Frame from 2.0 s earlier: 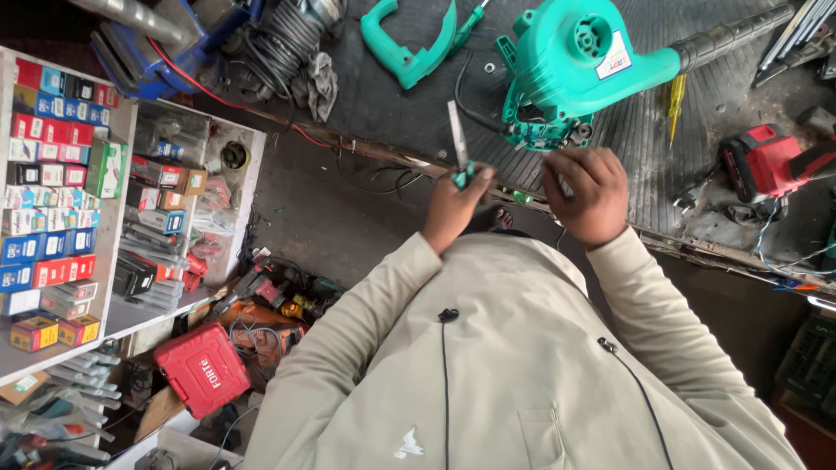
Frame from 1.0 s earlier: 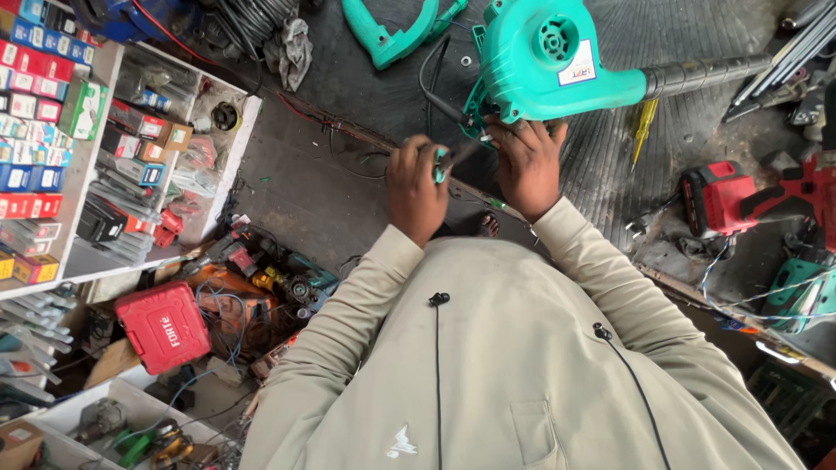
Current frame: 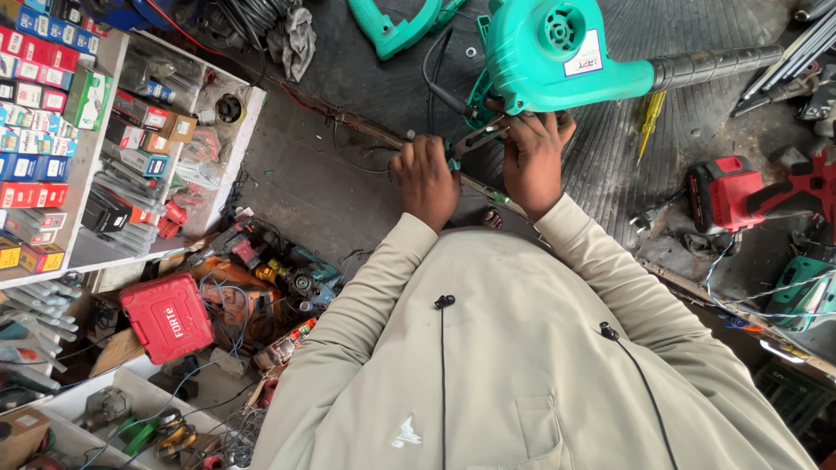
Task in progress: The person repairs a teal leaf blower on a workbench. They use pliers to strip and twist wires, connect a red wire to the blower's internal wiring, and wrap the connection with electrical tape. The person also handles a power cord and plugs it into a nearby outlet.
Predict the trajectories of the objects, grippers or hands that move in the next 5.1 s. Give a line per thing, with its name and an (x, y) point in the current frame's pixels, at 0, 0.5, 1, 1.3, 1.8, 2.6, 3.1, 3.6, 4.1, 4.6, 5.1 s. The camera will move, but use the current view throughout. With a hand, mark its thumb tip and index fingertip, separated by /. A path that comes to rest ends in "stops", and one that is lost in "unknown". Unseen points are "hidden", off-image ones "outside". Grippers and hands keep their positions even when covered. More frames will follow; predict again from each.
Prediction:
teal-handled needle-nose pliers: (466, 145) (465, 149) (464, 151) (465, 151) (465, 161) (422, 147) (401, 102) stops
teal leaf blower: (555, 59) (554, 60) (553, 60) (554, 58) (550, 54) (548, 57) (540, 68) stops
left hand: (448, 167)/(439, 141) (453, 172)/(438, 144) (477, 160)/(445, 149) (476, 156)/(446, 151) (475, 191)/(453, 188) (440, 162)/(425, 157) (392, 127)/(391, 80) (393, 170)/(397, 157) (379, 187)/(389, 181) (396, 193)/(402, 185) (369, 189)/(373, 183)
right hand: (508, 135)/(495, 123) (499, 130)/(494, 127) (499, 127)/(492, 121) (497, 124)/(492, 117) (464, 143)/(490, 112) (483, 144)/(498, 118) (541, 164)/(557, 148) (515, 153)/(559, 121) (500, 157)/(529, 153) (497, 182)/(515, 184) (502, 297)/(516, 296)

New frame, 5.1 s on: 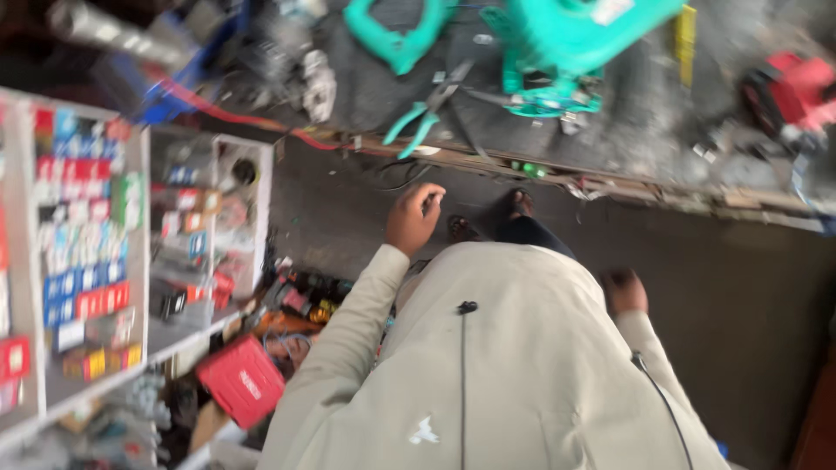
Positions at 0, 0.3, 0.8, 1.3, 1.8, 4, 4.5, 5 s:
red and black test lead wire: (229, 117) (229, 117) (229, 145) (258, 187) (480, 242) (794, 239) (641, 225) (544, 182)
left hand: (442, 194)/(444, 187) (177, 151)/(161, 142) (110, 67)/(126, 79) (193, 153)/(195, 158) (446, 260)/(446, 251) unknown
right hand: (594, 262)/(606, 258) (568, 285)/(574, 280) (581, 254)/(580, 244) (578, 264)/(583, 263) (481, 248)/(478, 230) outside outside outside

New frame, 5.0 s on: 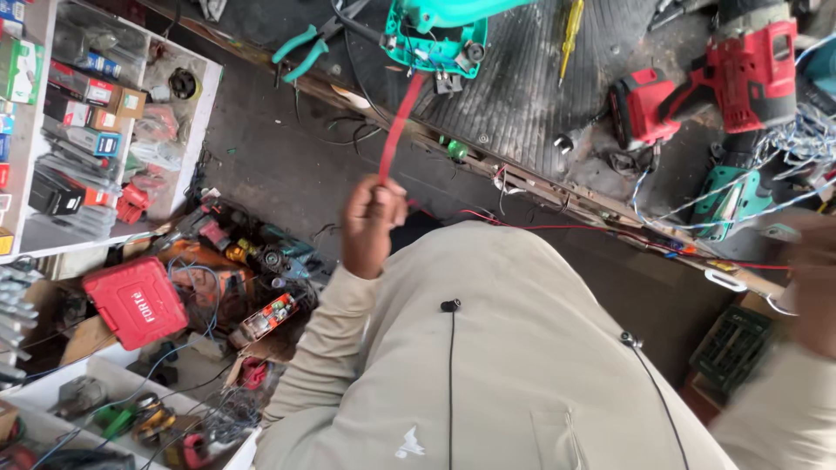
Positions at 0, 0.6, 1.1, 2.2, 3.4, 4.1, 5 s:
red and black test lead wire: (397, 131) (368, 122) (372, 87) (431, 60) (437, 47) stops
left hand: (382, 190)/(400, 190) (337, 155)/(351, 143) (297, 72)/(313, 82) (341, 51)/(343, 56) (362, 63)/(365, 70) (356, 54)/(363, 62) (356, 54)/(362, 62)
right hand: (795, 232)/(798, 222) (356, 140)/(355, 142) (365, 104)/(368, 101) (436, 72)/(441, 62) (444, 58)/(448, 49) stops

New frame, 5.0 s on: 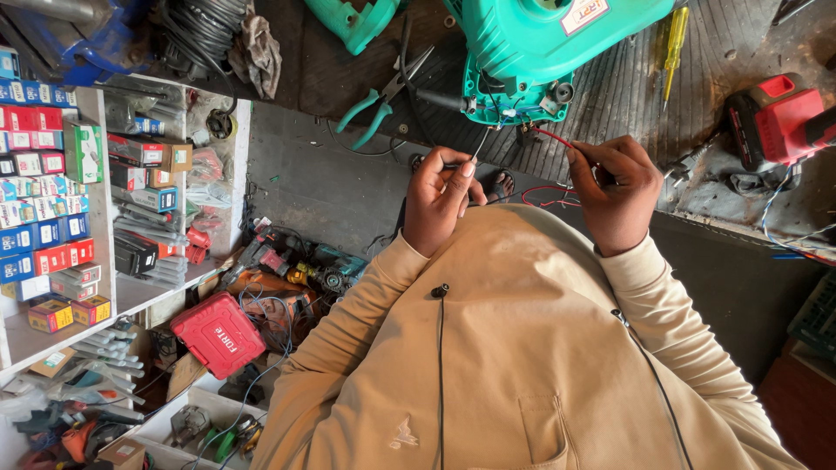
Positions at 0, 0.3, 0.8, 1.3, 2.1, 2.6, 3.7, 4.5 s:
red and black test lead wire: (564, 142) (567, 145) (554, 144) (556, 146) (618, 170) (707, 206) (713, 193) (740, 199)
left hand: (469, 166)/(472, 166) (469, 165)/(472, 165) (469, 165)/(470, 164) (470, 165)/(471, 165) (476, 164)/(480, 164) (496, 169)/(495, 168) (496, 169)/(495, 167) (517, 171)/(514, 171)
right hand: (572, 153)/(577, 145) (576, 154)/(581, 148) (565, 155)/(568, 148) (566, 156)/(569, 149) (635, 186)/(640, 182) (716, 234)/(720, 222) (719, 221)/(719, 208) (738, 212)/(747, 208)

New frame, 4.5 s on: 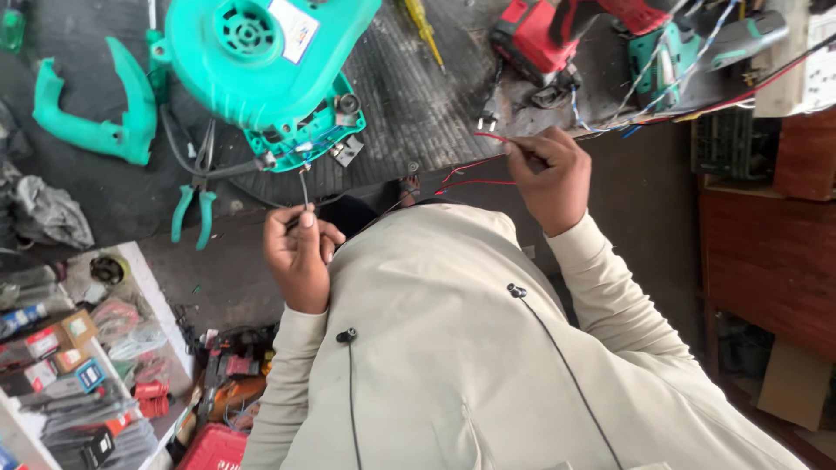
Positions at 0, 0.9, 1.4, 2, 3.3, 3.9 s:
red and black test lead wire: (499, 138) (463, 178) (499, 144) (511, 138) stops
right hand: (510, 147)/(514, 140) (475, 185)/(477, 176) (507, 154)/(510, 149) (520, 148)/(523, 145) (528, 147)/(528, 146) (529, 145)/(532, 146)

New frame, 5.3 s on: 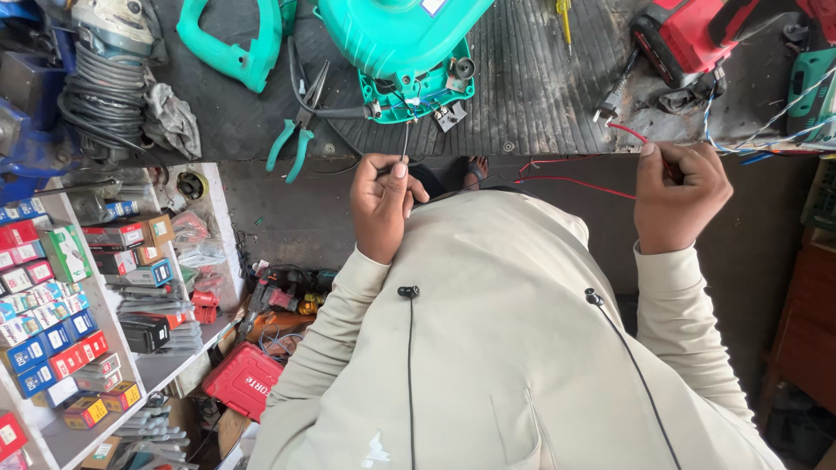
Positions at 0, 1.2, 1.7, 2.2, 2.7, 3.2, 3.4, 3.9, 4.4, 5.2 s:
left hand: (401, 166)/(403, 166) (360, 159)/(360, 150) (414, 185)/(402, 174) (431, 193)/(448, 190) (444, 175)/(452, 170) stops

